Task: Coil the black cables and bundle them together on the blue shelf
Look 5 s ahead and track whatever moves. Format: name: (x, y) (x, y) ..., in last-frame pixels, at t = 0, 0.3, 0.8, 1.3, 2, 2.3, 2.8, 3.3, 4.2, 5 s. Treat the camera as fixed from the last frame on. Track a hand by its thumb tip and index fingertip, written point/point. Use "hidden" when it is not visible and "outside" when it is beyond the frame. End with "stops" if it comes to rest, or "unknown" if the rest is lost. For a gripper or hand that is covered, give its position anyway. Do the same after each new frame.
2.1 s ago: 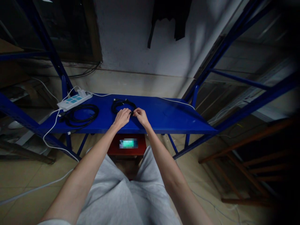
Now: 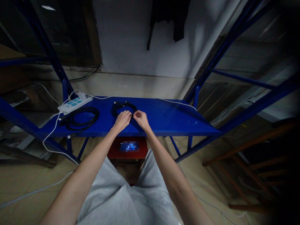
coiled black cable: (124, 112) (125, 112) (125, 109) (126, 107) stops
coiled black cable: (124, 111) (125, 111) (125, 109) (125, 106) stops
right hand: (134, 115)/(134, 115) (134, 113)/(134, 114) (135, 114)/(136, 114) (136, 110)/(136, 111) (137, 110)/(137, 111) (137, 109)/(137, 110) (136, 109)/(137, 110) (136, 111)/(136, 111) (136, 112)/(136, 112) (134, 112)/(134, 111)

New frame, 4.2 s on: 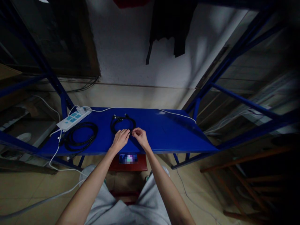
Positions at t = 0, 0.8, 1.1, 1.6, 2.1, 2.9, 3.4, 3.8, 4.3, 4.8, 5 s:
right hand: (134, 133)/(133, 132) (131, 133)/(131, 131) (130, 134)/(131, 131) (133, 131)/(133, 133) (131, 132)/(132, 134) (133, 134)/(133, 131) (133, 134)/(132, 130) (132, 134)/(132, 135) (135, 136)/(133, 137) (132, 135)/(133, 140) (133, 136)/(132, 139)

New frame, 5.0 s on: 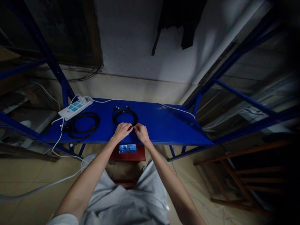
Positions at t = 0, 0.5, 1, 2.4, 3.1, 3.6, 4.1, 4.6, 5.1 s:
coiled black cable: (125, 118) (126, 118) (126, 118) (130, 120) (153, 123) (152, 131) (159, 92) (152, 117) (140, 114)
small black cable tie: (134, 127) (133, 127) (134, 127) (166, 124) (171, 123) (167, 124) (167, 123) (168, 124) (170, 123)
left hand: (132, 127)/(132, 127) (132, 128)/(131, 128) (133, 127)/(131, 129) (135, 130)/(131, 132) (156, 136)/(150, 137) (156, 142)/(150, 143) (161, 104)/(152, 110) (157, 126)/(154, 125) (143, 126)/(147, 118)
right hand: (135, 127)/(135, 130) (136, 130)/(134, 130) (134, 128)/(135, 129) (166, 123)/(165, 124) (171, 125)/(170, 122) (168, 125)/(165, 123) (168, 125)/(167, 122) (169, 125)/(167, 122) (171, 123)/(171, 120)

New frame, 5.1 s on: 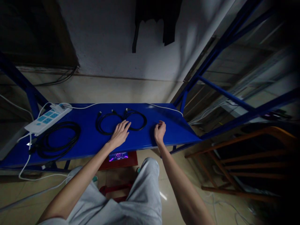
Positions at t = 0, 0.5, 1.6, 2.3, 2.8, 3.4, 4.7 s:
coiled black cable: (110, 123) (106, 121) (100, 119) stops
left hand: (129, 132)/(132, 122) (105, 133)/(110, 128) (107, 132)/(109, 123) (106, 132)/(108, 123) (106, 133)/(110, 125) (106, 133)/(109, 124) (103, 134)/(108, 133)
right hand: (158, 125)/(158, 121) (154, 127)/(153, 120) (118, 166)/(115, 159) (122, 166)/(118, 162) (129, 128)/(128, 120) (125, 156)/(120, 151) (125, 127)/(122, 120)

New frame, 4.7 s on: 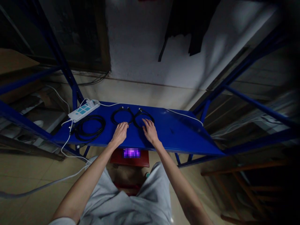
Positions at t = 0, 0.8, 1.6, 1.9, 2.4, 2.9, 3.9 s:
coiled black cable: (90, 127) (90, 127) (90, 126) (91, 125) (91, 125) (109, 112) (135, 122)
left hand: (126, 129)/(130, 129) (97, 127)/(100, 127) (85, 124)/(89, 126) (88, 125)/(90, 126) (97, 131)/(96, 131) (116, 117)/(113, 119) (141, 131)/(139, 131)
right hand: (144, 126)/(143, 120) (142, 126)/(141, 121) (142, 126)/(141, 121) (142, 125)/(141, 121) (142, 125)/(141, 121) (144, 126)/(142, 120) (142, 127)/(142, 128)

